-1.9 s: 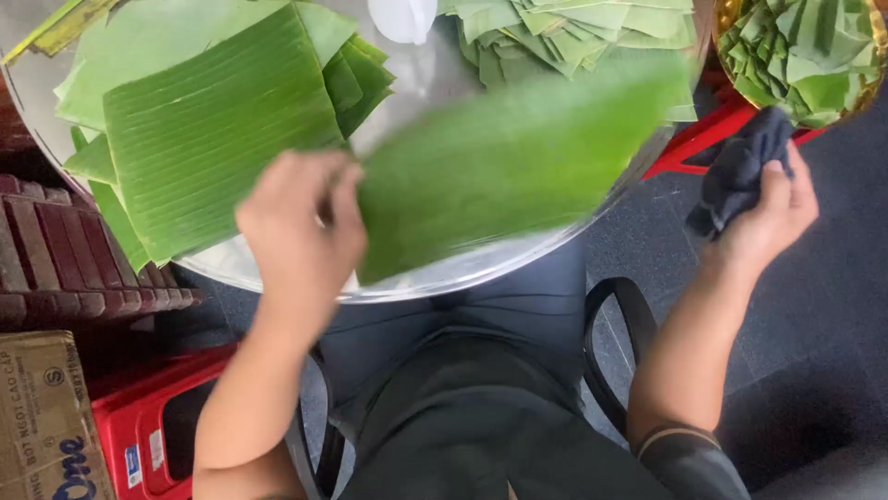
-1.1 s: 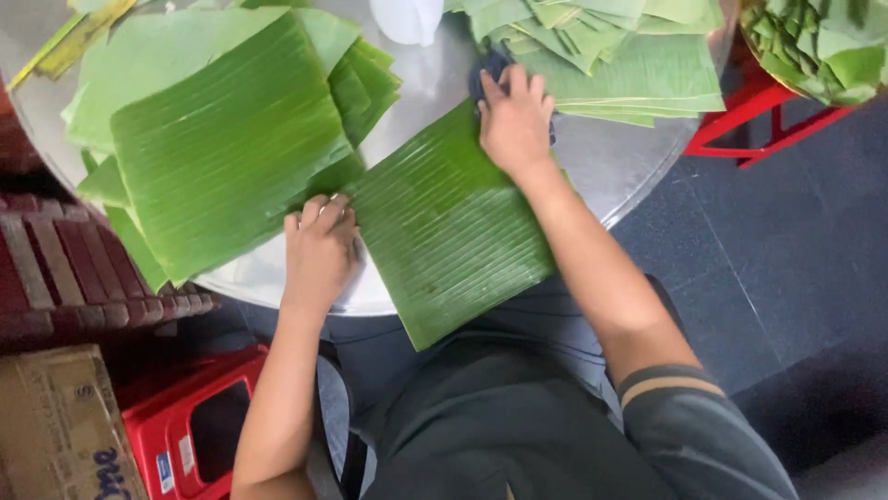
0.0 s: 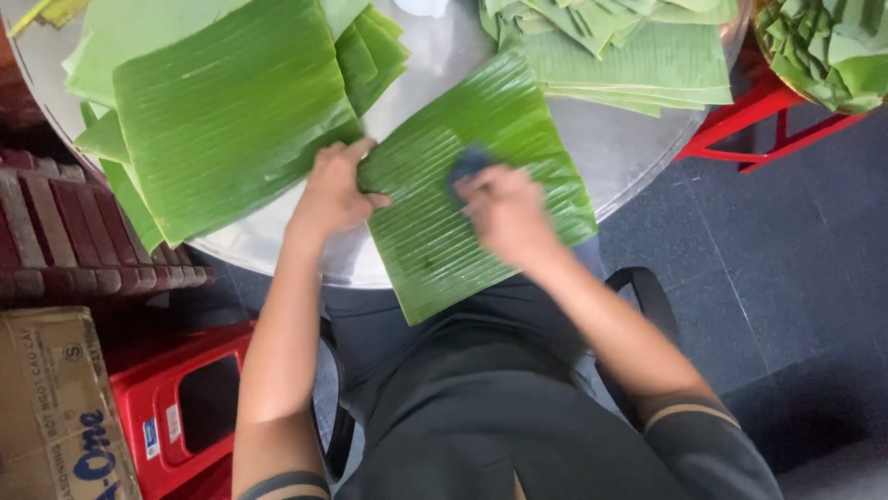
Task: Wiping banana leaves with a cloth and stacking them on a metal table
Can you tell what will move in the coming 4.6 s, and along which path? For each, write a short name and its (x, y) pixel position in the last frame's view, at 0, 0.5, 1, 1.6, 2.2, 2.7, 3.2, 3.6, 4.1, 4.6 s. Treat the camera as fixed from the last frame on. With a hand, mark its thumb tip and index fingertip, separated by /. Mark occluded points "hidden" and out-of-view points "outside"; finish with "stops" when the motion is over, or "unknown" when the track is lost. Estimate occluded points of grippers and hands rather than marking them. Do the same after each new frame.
dark blue cloth: (470, 171) (400, 184) (430, 190) (432, 194) (433, 186) (615, 134) (628, 159) (633, 158) (457, 149) (481, 55)
large glossy banana leaf: (472, 187) (458, 128) (459, 138) (458, 135) (461, 139) (375, 112) (287, 103) stops
cut banana leaf sheet: hidden hidden hidden hidden hidden hidden outside outside (516, 179) (481, 186)
left hand: (390, 209)/(375, 145) (366, 145)/(347, 127) (371, 143)/(345, 120) (367, 139)/(347, 118) (363, 144)/(349, 121) (260, 123)/(237, 107) (527, 9)/outside outside (392, 221)/(397, 221) (392, 219)/(386, 211)
right hand: (464, 198)/(458, 187) (398, 222)/(386, 204) (436, 204)/(425, 201) (429, 237)/(415, 224) (439, 215)/(433, 222) (641, 125)/(636, 103) (652, 154)/(653, 140) (656, 156)/(659, 143) (464, 187)/(450, 175) (479, 80)/(472, 61)

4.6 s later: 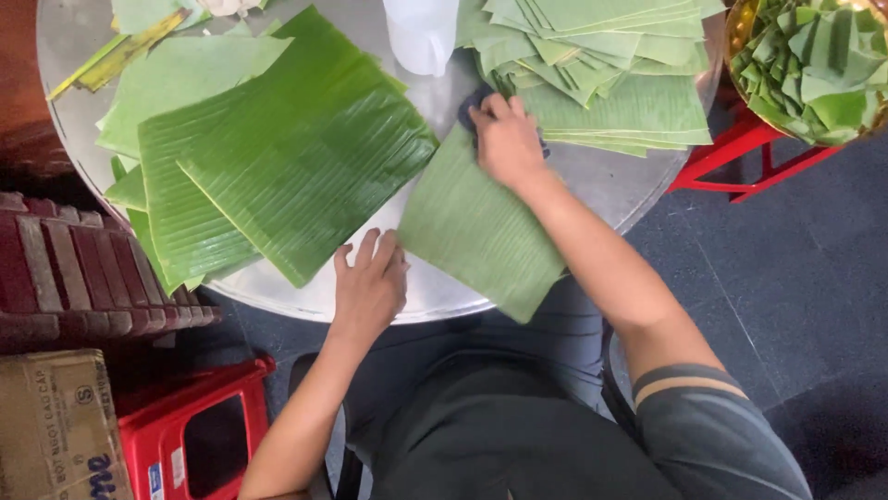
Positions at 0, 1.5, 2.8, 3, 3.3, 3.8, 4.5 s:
dark blue cloth: (481, 111) (459, 166) (410, 229) (513, 180) (515, 192) (522, 216) (679, 233)
cut banana leaf sheet: (486, 229) (474, 244) (477, 216) (463, 224) (462, 221) (462, 214) (488, 175)
left hand: (402, 261)/(397, 254) (442, 272)/(384, 222) (428, 274)/(384, 223) (433, 277)/(386, 223) (436, 272)/(385, 224) (429, 268)/(384, 215) (402, 222)/(406, 235)
right hand: (480, 133)/(473, 116) (461, 139)/(445, 133) (414, 279)/(409, 229) (516, 201)/(511, 179) (524, 216)/(517, 194) (532, 240)/(524, 218) (692, 210)/(701, 190)

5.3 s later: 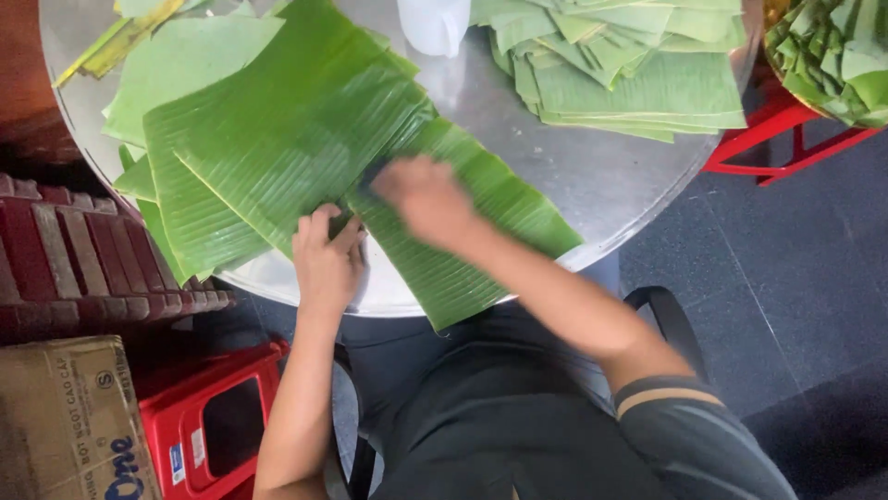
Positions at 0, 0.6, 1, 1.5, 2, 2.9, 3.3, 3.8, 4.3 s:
dark blue cloth: (377, 176) (484, 213) (619, 183) (379, 263) (702, 222) (712, 250) (699, 248) stops
cut banana leaf sheet: (458, 222) (454, 217) (465, 224) (223, 132) (260, 132) stops
cut banana leaf sheet: hidden hidden hidden hidden outside outside outside outside (586, 10)
left hand: (359, 231)/(360, 224) (381, 231)/(359, 223) (383, 233)/(372, 187) (93, 145)/(58, 116) (386, 80)/(377, 64) (541, 29)/(553, 34) (539, 35)/(564, 22) (553, 57)/(578, 7) (539, 111)/(534, 118)
right hand: (395, 195)/(377, 188) (493, 238)/(485, 215) (621, 207)/(622, 181) (345, 283)/(321, 261) (710, 225)/(714, 205) (723, 241)/(728, 222) (712, 237)/(717, 218) (712, 237)/(716, 219) (715, 239)/(725, 221)

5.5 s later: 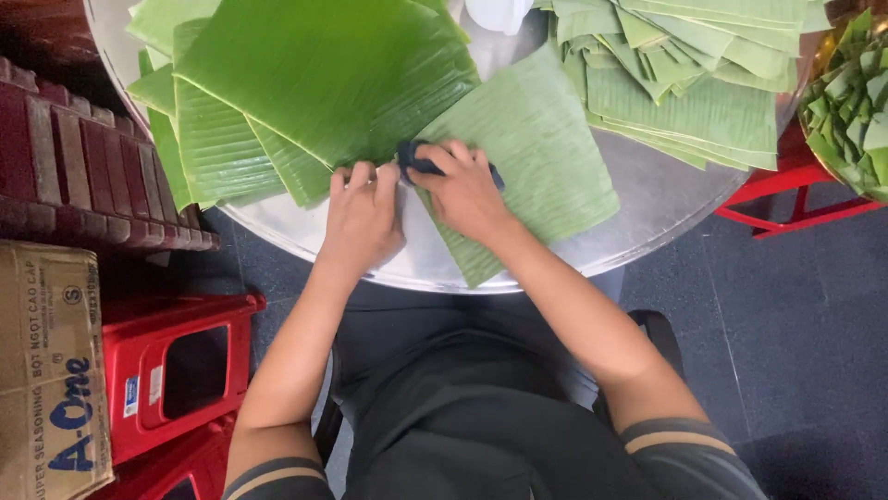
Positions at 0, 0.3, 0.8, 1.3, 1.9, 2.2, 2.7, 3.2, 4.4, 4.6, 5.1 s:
dark blue cloth: (423, 160) (448, 228) (457, 191) (576, 126) (552, 126) (407, 152) (428, 147) (430, 181) (431, 226) (546, 187) (798, 197)
cut banana leaf sheet: (516, 160) (508, 170) (515, 183) (504, 194) (494, 197) (507, 194) (504, 189) (501, 192) (503, 187) (491, 193) (520, 216)
left hand: (387, 208)/(395, 182) (394, 206)/(402, 166) (413, 249)/(410, 194) (404, 240)/(414, 192) (420, 240)/(411, 185) (405, 217)/(405, 181) (424, 234)/(406, 173) (423, 239)/(404, 174) (453, 303)/(440, 266) (455, 291)/(445, 265) (396, 223)/(426, 236)
right hand: (431, 183)/(413, 180) (455, 250)/(439, 246) (468, 216)/(447, 197) (583, 133)/(574, 119) (554, 146)/(554, 114) (408, 202)/(408, 159) (439, 189)/(433, 159) (439, 227)/(436, 209) (438, 262)/(425, 242) (538, 209)/(544, 202) (828, 218)/(853, 180)

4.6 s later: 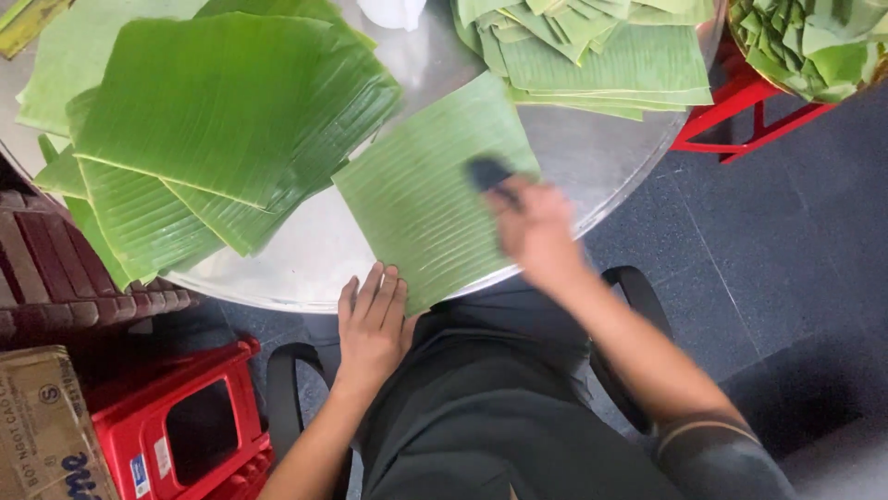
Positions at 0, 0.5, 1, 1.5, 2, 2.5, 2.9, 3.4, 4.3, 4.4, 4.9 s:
dark blue cloth: (490, 176) (723, 140) (341, 176) (386, 140) (453, 168) (637, 157) (639, 149) (652, 143) (646, 185) (566, 204) (341, 185)
cut banana leaf sheet: (441, 192) (463, 214) (451, 181) (448, 186) (438, 186) (397, 168) (254, 102) (222, 114) stops
cut banana leaf sheet: hidden hidden hidden hidden hidden outside outside outside (457, 165) (435, 192) (447, 180)
left hand: (421, 306)/(405, 282) (317, 273)/(352, 278) (332, 227)/(312, 207) (337, 228)/(323, 210) (344, 213)/(316, 195) (281, 179)/(232, 151) outside outside (362, 215)/(367, 210) (343, 225)/(344, 226) (339, 240)/(316, 185)
right hand: (487, 200)/(492, 191) (757, 156)/(773, 111) (368, 231)/(338, 205) (381, 174)/(364, 168) (456, 225)/(450, 213) (640, 163)/(640, 137) (640, 162)/(633, 143) (648, 160)/(640, 142) (661, 193)/(659, 180) (578, 210)/(573, 194) (335, 214)/(324, 178)

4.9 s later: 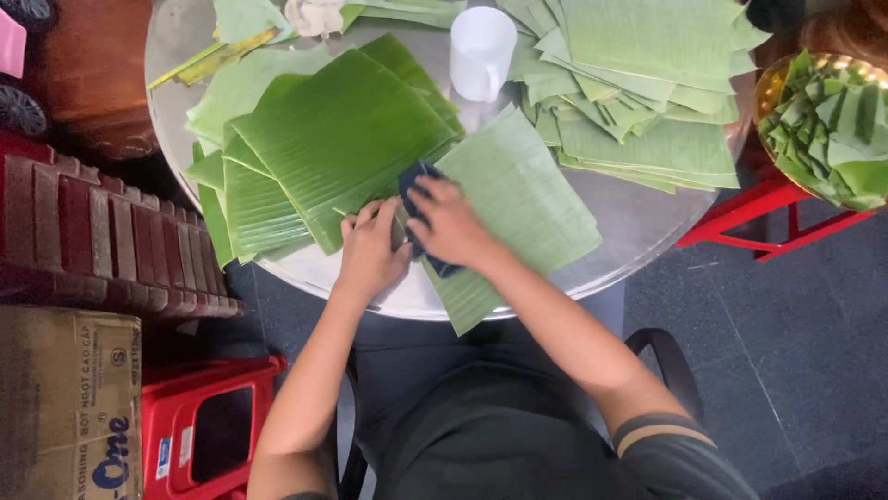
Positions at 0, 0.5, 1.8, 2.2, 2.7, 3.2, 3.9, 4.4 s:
dark blue cloth: (420, 201) (442, 262) (453, 211) (455, 208) (504, 212) (525, 232) (620, 222) (683, 208)
cut banana leaf sheet: (502, 215) (498, 203) (486, 245) (487, 246) (487, 246) (494, 230) (491, 223) (490, 222)
left hand: (407, 248)/(400, 199) (396, 246)/(394, 199) (419, 275)/(397, 218) (421, 273)/(397, 218) (425, 273)/(397, 220) (437, 259)/(408, 206) (458, 327)/(460, 310) (384, 194)/(381, 189)
right hand: (411, 223)/(408, 194) (450, 297)/(421, 277) (417, 226)/(404, 205) (419, 223)/(409, 203) (461, 210)/(459, 193) (490, 249)/(491, 222) (619, 207)/(624, 202) (707, 186)/(694, 182)

